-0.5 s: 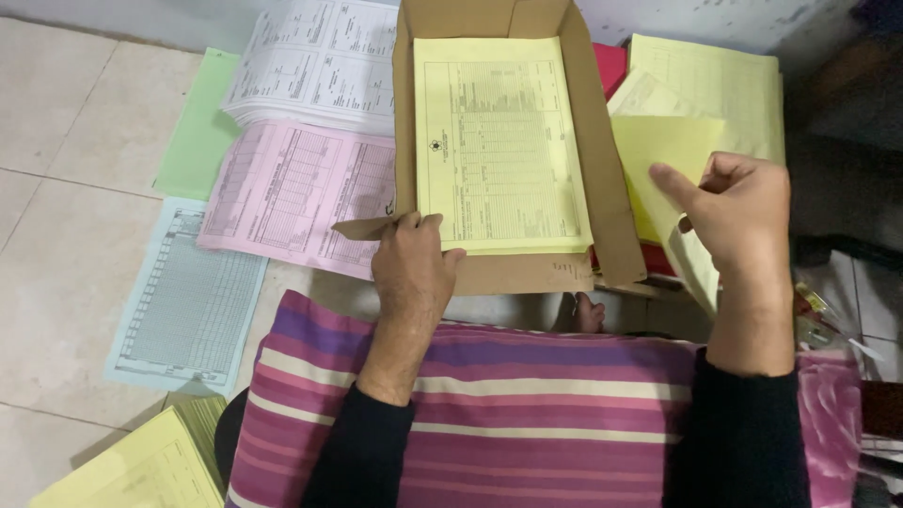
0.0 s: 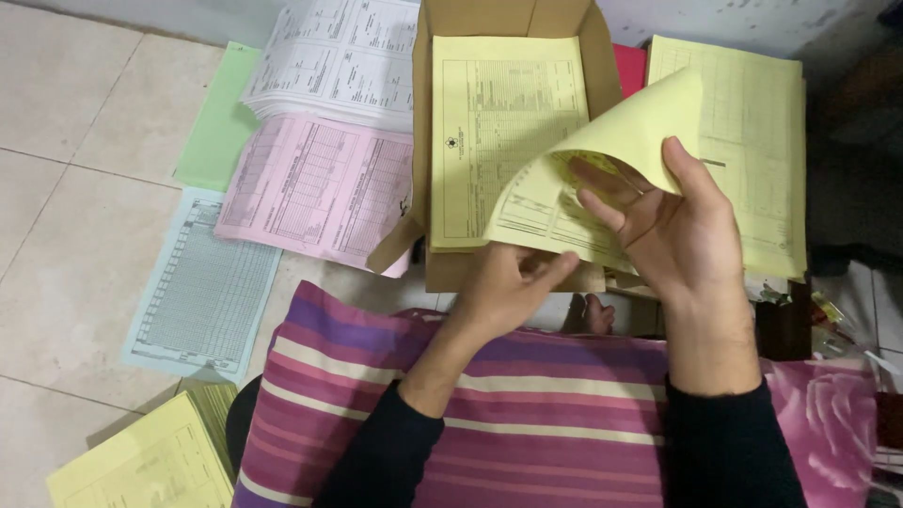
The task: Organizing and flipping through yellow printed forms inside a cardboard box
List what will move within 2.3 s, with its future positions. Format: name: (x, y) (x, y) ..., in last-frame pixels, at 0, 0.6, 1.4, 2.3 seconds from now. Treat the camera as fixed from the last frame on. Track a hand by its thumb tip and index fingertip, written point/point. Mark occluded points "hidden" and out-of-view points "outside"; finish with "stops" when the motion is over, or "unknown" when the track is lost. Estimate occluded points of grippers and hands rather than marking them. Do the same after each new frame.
yellow printed form sheet: (607, 162) (529, 168) (577, 162) (605, 170)
left hand: (573, 260)/(568, 247) (458, 199)/(463, 195) (445, 192)/(417, 150) (469, 237)/(467, 171)
right hand: (664, 144)/(631, 127) (633, 197)/(661, 158) (694, 161)/(710, 129) (737, 146)/(770, 92)

